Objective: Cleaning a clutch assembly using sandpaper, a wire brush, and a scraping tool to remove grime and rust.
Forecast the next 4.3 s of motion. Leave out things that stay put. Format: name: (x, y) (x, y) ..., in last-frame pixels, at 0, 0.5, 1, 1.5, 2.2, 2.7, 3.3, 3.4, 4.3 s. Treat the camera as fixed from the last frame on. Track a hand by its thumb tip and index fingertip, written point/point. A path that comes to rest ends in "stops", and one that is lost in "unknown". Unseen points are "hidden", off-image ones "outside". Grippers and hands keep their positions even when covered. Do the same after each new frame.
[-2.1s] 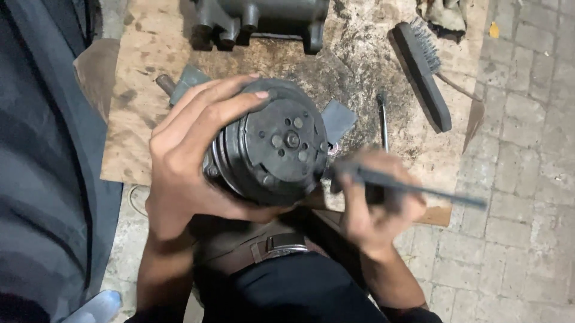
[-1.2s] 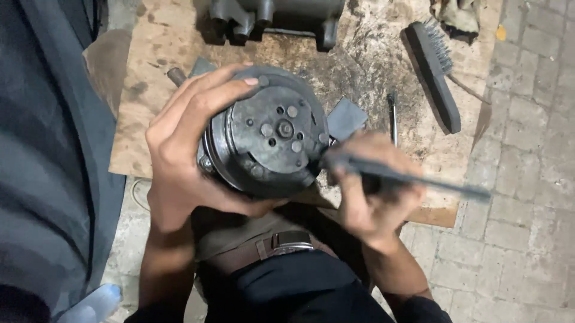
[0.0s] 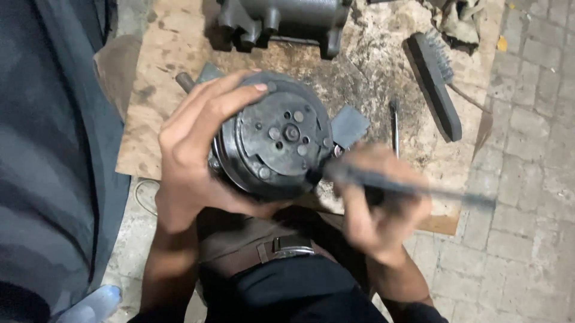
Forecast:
metal compressor with clutch pulley: (271, 137) (281, 141) (285, 140) (295, 146) (296, 143) (296, 141) (279, 141) (277, 141) (287, 142)
small thin-handled wire brush: (404, 187) (399, 175) (408, 143) (421, 144) (417, 188) (422, 158) (408, 162) (443, 183) (424, 161)
left hand: (296, 194)/(253, 89) (305, 199)/(269, 93) (310, 197)/(270, 94) (323, 199)/(290, 100) (326, 202)/(292, 96) (320, 193)/(287, 97) (303, 196)/(265, 97) (302, 195)/(259, 94) (311, 195)/(274, 101)
right hand: (340, 169)/(339, 169) (336, 162)/(320, 169) (341, 140)/(332, 146) (357, 144)/(341, 150) (356, 175)/(347, 189) (366, 151)/(360, 153) (342, 155)/(337, 168) (362, 172)/(349, 163) (351, 158)/(338, 165)

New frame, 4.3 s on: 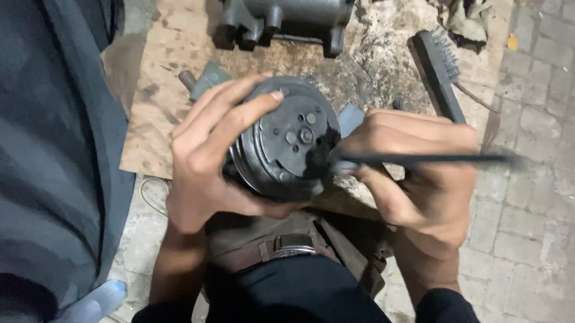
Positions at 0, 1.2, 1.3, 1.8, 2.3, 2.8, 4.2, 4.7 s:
metal compressor with clutch pulley: (284, 140) (301, 140) (300, 140) (307, 142) (311, 142) (310, 142) (283, 135) (278, 133)
small thin-handled wire brush: (422, 159) (449, 170) (427, 174) (425, 176) (423, 199) (433, 195) (426, 171) (426, 135)
left hand: (309, 194)/(270, 98) (328, 190)/(299, 100) (324, 192)/(298, 97) (326, 198)/(307, 102) (333, 194)/(312, 106) (332, 194)/(308, 105) (310, 188)/(270, 89) (301, 185)/(259, 89)
right hand: (348, 156)/(335, 162) (379, 144)/(364, 153) (362, 158)/(346, 166) (363, 154)/(359, 166) (371, 167)/(358, 183) (368, 166)/(367, 187) (359, 142)/(359, 154) (363, 117)/(364, 122)

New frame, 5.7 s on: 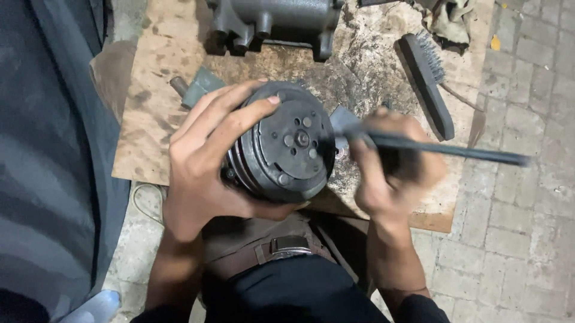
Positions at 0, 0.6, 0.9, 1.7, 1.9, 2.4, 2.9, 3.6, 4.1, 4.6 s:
metal compressor with clutch pulley: (280, 143) (279, 147) (277, 144) (273, 141) (270, 141) (267, 139) (270, 141) (274, 143) (285, 142) (292, 145)
small thin-handled wire brush: (431, 148) (389, 159) (391, 152) (390, 130) (378, 172) (354, 206) (372, 200) (411, 167) (440, 106) (425, 157)
left hand: (306, 195)/(269, 101) (304, 201)/(265, 101) (305, 197)/(266, 102) (302, 191)/(258, 98) (298, 191)/(256, 99) (292, 187)/(250, 95) (301, 186)/(257, 98) (300, 203)/(260, 101) (311, 190)/(272, 99) (320, 196)/(285, 105)
right hand: (358, 134)/(359, 136) (329, 153)/(325, 162) (336, 145)/(329, 155) (344, 119)/(334, 133) (337, 154)/(317, 163) (326, 169)/(299, 188) (320, 170)/(310, 174) (351, 148)/(338, 166) (373, 104)/(373, 111) (358, 139)/(357, 150)

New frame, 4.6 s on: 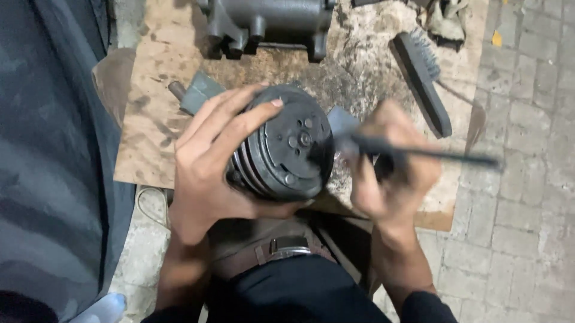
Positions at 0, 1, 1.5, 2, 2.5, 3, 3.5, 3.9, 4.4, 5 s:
metal compressor with clutch pulley: (282, 144) (287, 148) (287, 143) (291, 141) (290, 148) (285, 139) (281, 141) (276, 138) (270, 137) (269, 136)
small thin-handled wire brush: (415, 153) (453, 182) (430, 193) (423, 179) (399, 165) (379, 164) (370, 156) (386, 144) (389, 142) (403, 154)
left hand: (312, 194)/(273, 104) (315, 196)/(280, 110) (315, 188)/(280, 106) (317, 185)/(282, 102) (318, 204)/(286, 106) (314, 182)/(276, 96) (305, 193)/(264, 100) (301, 181)/(260, 93) (294, 191)/(249, 95) (297, 184)/(248, 95)
right hand: (348, 136)/(348, 147) (375, 174)/(372, 173) (365, 175)/(342, 179) (372, 178)/(346, 177) (356, 166)/(336, 173) (343, 163)/(332, 177) (339, 155)/(321, 167) (327, 142)/(323, 140) (356, 139)/(342, 150) (344, 164)/(323, 171)

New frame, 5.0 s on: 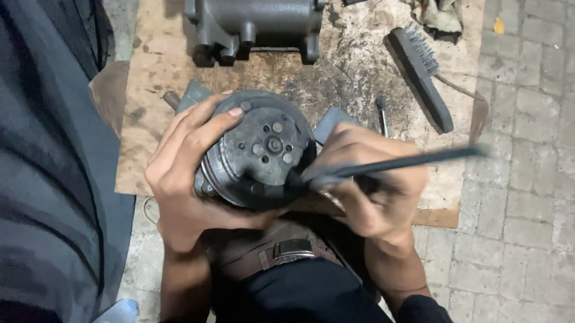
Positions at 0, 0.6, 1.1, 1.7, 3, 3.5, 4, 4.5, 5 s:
metal compressor with clutch pulley: (257, 151) (241, 149) (249, 152) (252, 156) (245, 154) (236, 157) (231, 157) (236, 163) (222, 171)
small thin-handled wire brush: (391, 164) (362, 153) (407, 160) (335, 111) (330, 102) (319, 146) (332, 122) (306, 137) (314, 134)
left hand: (289, 197)/(233, 112) (275, 189)/(214, 111) (284, 191)/(221, 112) (289, 206)/(226, 112) (277, 195)/(210, 111) (277, 200)/(208, 114) (269, 201)/(201, 117) (299, 208)/(191, 126) (134, 217)/(133, 217)
right hand: (331, 178)/(314, 183) (299, 157)/(289, 162) (333, 164)/(328, 166) (270, 130)/(266, 127) (285, 134)/(277, 145) (276, 156)/(268, 174) (276, 144)/(275, 156) (280, 131)/(262, 103) (293, 130)/(279, 103)

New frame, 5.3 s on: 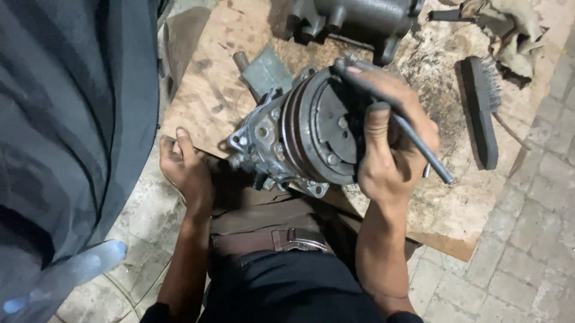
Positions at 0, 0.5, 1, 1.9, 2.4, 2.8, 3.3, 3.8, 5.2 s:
metal compressor with clutch pulley: (298, 130) (298, 127) (305, 127) (320, 139) (323, 140) (330, 148) (341, 148) (386, 158) (381, 153)
small thin-handled wire brush: (400, 122) (399, 116) (407, 120) (423, 129) (435, 130) (445, 152) (469, 145) (523, 175) (437, 155)
left hand: (179, 129)/(187, 139) (178, 128)/(185, 137) (174, 128)/(185, 131) (162, 124)/(179, 131) (173, 181)/(169, 174) (347, 215)/(304, 125) (344, 192)/(325, 135) (365, 194)/(341, 158) (372, 212)/(338, 144)
right hand: (375, 104)/(360, 80) (373, 102)/(351, 79) (385, 106)/(355, 82) (411, 118)/(385, 93) (429, 122)/(408, 92) (438, 142)/(414, 113) (485, 143)/(438, 100) (538, 170)/(493, 114) (407, 177)/(408, 112)

